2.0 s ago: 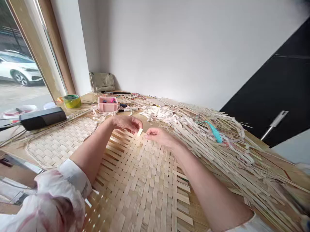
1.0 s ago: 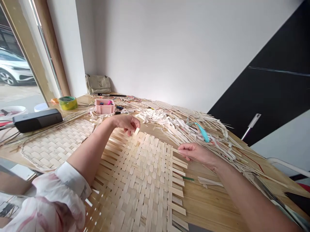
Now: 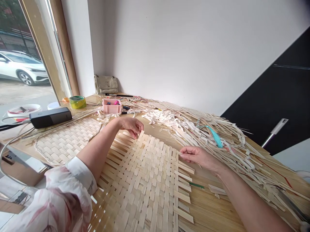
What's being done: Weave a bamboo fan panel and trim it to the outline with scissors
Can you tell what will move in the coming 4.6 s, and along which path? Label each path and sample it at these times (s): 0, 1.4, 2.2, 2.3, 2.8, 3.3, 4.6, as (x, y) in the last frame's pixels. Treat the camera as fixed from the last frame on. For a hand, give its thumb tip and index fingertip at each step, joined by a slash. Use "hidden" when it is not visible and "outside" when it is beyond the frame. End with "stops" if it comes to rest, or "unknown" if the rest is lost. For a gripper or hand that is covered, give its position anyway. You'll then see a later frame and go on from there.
left hand: (141, 136)/(141, 133) (141, 135)/(139, 133) (139, 134)/(137, 133) (138, 134)/(136, 133) (136, 134)/(135, 132) (134, 134)/(134, 131) (130, 131)/(131, 132)
right hand: (178, 155)/(180, 158) (177, 151)/(182, 156) (175, 151)/(180, 156) (174, 151)/(179, 155) (168, 149)/(173, 152) (172, 150)/(178, 153) (169, 148)/(171, 150)

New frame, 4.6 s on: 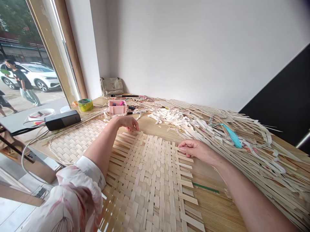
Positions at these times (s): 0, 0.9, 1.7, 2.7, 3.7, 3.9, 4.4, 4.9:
woven bamboo panel with fringed edges: (146, 180) (146, 180) (147, 172) (144, 171) (144, 169) (145, 170) (146, 174) (144, 173)
left hand: (135, 132)/(137, 132) (144, 128)/(139, 129) (139, 127)/(141, 128) (138, 128)/(137, 129) (138, 127)/(138, 129) (137, 125)/(139, 129) (130, 123)/(135, 121) (149, 141)/(152, 135)
right hand: (177, 149)/(179, 151) (181, 147)/(179, 149) (183, 144)/(178, 144) (180, 142)/(176, 144) (183, 142)/(179, 143) (183, 142)/(179, 144) stops

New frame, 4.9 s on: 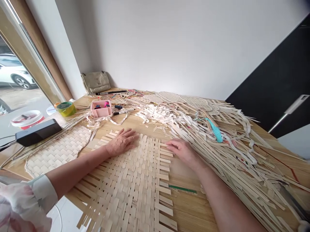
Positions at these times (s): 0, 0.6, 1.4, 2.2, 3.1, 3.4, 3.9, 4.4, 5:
left hand: (135, 146)/(138, 137) (136, 147)/(140, 142) (134, 146)/(132, 135) (134, 144)/(130, 136) (134, 144)/(131, 137) (135, 144)/(133, 138) (136, 145)/(139, 144) (137, 146)/(141, 144) (136, 146)/(137, 138)

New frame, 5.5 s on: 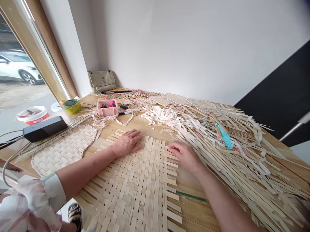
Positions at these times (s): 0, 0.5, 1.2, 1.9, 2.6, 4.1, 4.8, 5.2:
woven bamboo panel with fringed edges: (136, 181) (135, 182) (136, 180) (135, 178) (135, 175) (136, 176) stops
left hand: (142, 147)/(142, 137) (142, 148)/(143, 139) (134, 140)/(140, 130) (135, 136)/(145, 134) (131, 135)/(142, 132) (131, 133)/(140, 129) (133, 135)/(137, 135) (133, 138)/(137, 137)
right hand: (170, 148)/(168, 150) (169, 148)/(169, 152) (177, 149)/(173, 147) (153, 138)/(149, 139) (153, 138)/(150, 138) (152, 140)/(150, 139) (150, 137)/(145, 133) (141, 137)/(139, 138)

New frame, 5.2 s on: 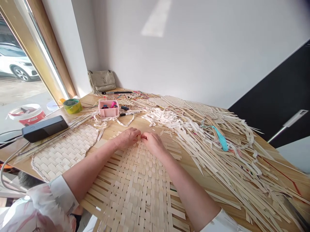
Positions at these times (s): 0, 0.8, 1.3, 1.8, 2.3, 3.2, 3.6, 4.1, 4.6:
left hand: (135, 139)/(139, 138) (135, 140)/(139, 138) (133, 135)/(139, 135) (140, 138)/(146, 135) (145, 147)/(147, 136) stops
right hand: (143, 139)/(140, 140) (142, 140)/(139, 140) (143, 139)/(139, 140) (152, 134)/(147, 132) (151, 137)/(147, 136) (153, 140)/(148, 139) stops

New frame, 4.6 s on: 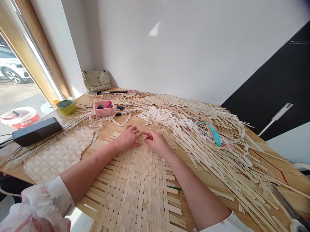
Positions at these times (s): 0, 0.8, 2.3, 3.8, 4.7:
left hand: (140, 145)/(145, 134) (138, 143)/(142, 135) (139, 144)/(138, 137) (140, 143)/(138, 140) (137, 141)/(141, 134)
right hand: (146, 139)/(144, 137) (146, 139)/(144, 136) (147, 140)/(145, 138) (148, 140)/(146, 139) (165, 144)/(161, 145)

